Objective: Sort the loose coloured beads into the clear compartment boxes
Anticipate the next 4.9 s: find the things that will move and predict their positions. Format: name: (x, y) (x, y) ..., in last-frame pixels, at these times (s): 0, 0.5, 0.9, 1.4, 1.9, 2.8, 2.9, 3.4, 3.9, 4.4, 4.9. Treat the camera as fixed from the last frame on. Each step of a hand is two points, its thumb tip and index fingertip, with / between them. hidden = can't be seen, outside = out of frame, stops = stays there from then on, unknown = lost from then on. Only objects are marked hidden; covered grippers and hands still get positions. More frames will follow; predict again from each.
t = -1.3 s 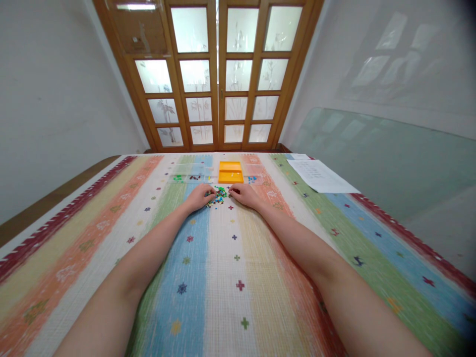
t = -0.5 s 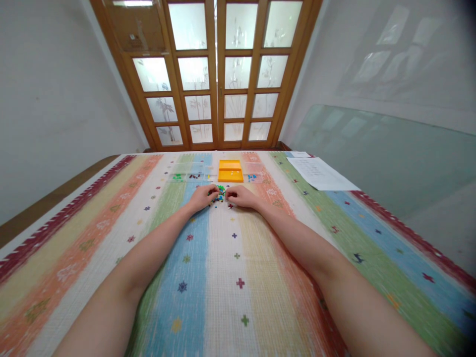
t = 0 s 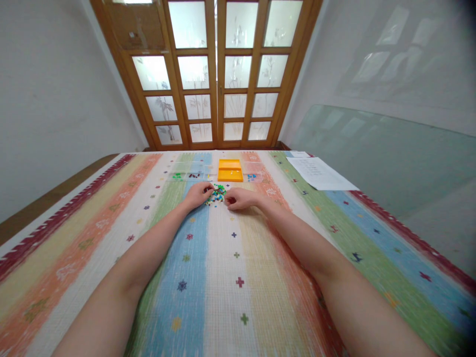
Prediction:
small white bead: (226, 200) (232, 183) (238, 178) hidden hidden hidden hidden hidden hidden hidden hidden
left hand: (214, 191)/(215, 192) (219, 202)/(223, 202) (221, 202)/(220, 202) (220, 203)/(220, 204) (217, 204)/(222, 203) (208, 186)/(210, 186) (207, 184)/(209, 184) (205, 181)/(206, 171) (207, 190)/(211, 191) stops
right hand: (232, 207)/(232, 208) (232, 186)/(232, 187) (240, 179)/(238, 180) (231, 188)/(230, 188) (228, 190)/(228, 191) (230, 187)/(226, 186) (228, 188)/(225, 187) (227, 188)/(225, 187) (227, 190)/(222, 191) stops

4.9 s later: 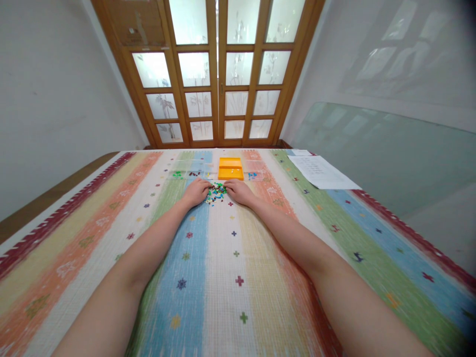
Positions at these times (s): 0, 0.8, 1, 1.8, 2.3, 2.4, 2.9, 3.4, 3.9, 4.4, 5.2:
left hand: (209, 189)/(215, 189) (209, 190)/(214, 189) (208, 188)/(214, 189) (212, 188)/(218, 188) (213, 190)/(218, 188) (213, 191)/(218, 188) (215, 192)/(221, 189) (212, 190)/(218, 190) (208, 185)/(216, 182) (205, 174)/(207, 169) (202, 191)/(203, 192)

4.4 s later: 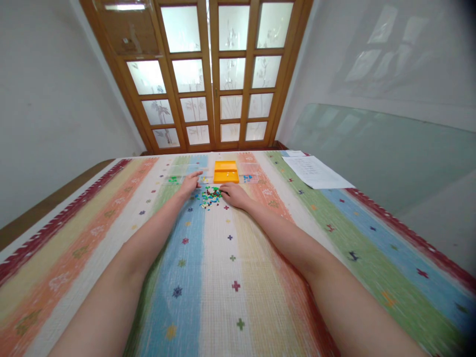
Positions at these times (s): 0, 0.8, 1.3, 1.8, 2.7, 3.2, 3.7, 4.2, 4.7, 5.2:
small dark bead: hidden (198, 191) (198, 182) (201, 174) hidden hidden hidden hidden hidden hidden
small dark bead: hidden hidden hidden hidden (203, 192) (201, 192) (199, 181) (201, 172) hidden hidden
left hand: (200, 179)/(203, 173) (198, 196)/(198, 196) (199, 187)/(198, 187) (202, 175)/(202, 173) (202, 197)/(204, 196) (202, 195)/(202, 196) (201, 185)/(200, 185) (203, 175)/(203, 172) (210, 190)/(212, 190) (212, 195)/(212, 197)

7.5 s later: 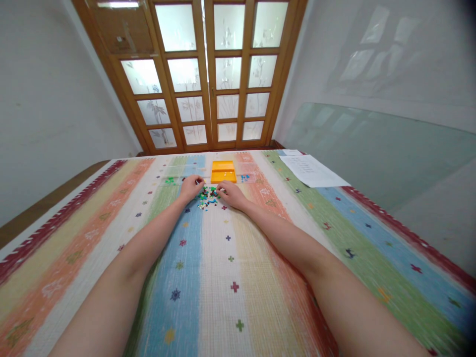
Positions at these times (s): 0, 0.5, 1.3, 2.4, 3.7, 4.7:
small yellow bead: hidden hidden hidden hidden (218, 191) (208, 173)
left hand: (203, 183)/(204, 184) (199, 176)/(200, 178) (207, 196)/(209, 196) (204, 196)/(205, 196) (198, 195)/(205, 194) (203, 192)/(203, 194)
right hand: (217, 191)/(217, 193) (216, 193)/(217, 195) (219, 194)/(217, 193) (223, 194)/(219, 194) (220, 194)/(218, 194) (209, 173)/(208, 175)

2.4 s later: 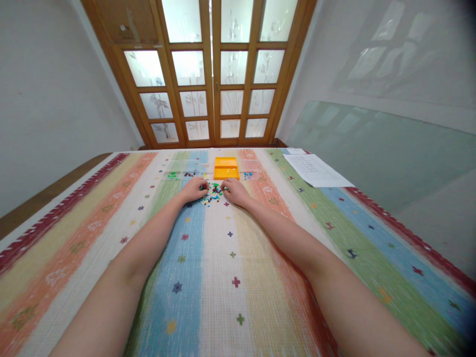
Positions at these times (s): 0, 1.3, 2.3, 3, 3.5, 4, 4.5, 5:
small yellow bead: hidden (221, 188) (211, 168) hidden hidden hidden hidden hidden
small dark bead: hidden (205, 187) (205, 185) (199, 172) (201, 166) hidden hidden hidden
left hand: (207, 192)/(207, 192) (201, 191)/(207, 190) (205, 188)/(205, 190) (201, 172)/(200, 173) (202, 167)/(203, 167) (207, 185)/(207, 184) (216, 200)/(216, 187) (214, 201)/(219, 189)
right hand: (225, 190)/(222, 191) (222, 190)/(221, 190) (212, 169)/(211, 171) (232, 184)/(230, 189) (230, 186)/(228, 189) (234, 185)/(229, 185) (226, 188)/(222, 187) (225, 192)/(220, 188)

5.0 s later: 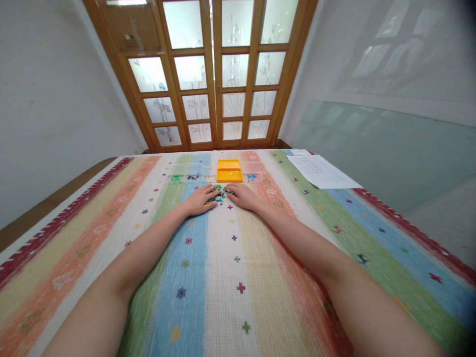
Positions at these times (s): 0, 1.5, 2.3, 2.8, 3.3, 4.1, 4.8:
left hand: (217, 204)/(222, 192) (219, 205)/(221, 191) (206, 199)/(206, 186) (190, 196)/(199, 192) (191, 194)/(195, 192) (195, 194)/(196, 193) (203, 197)/(202, 196)

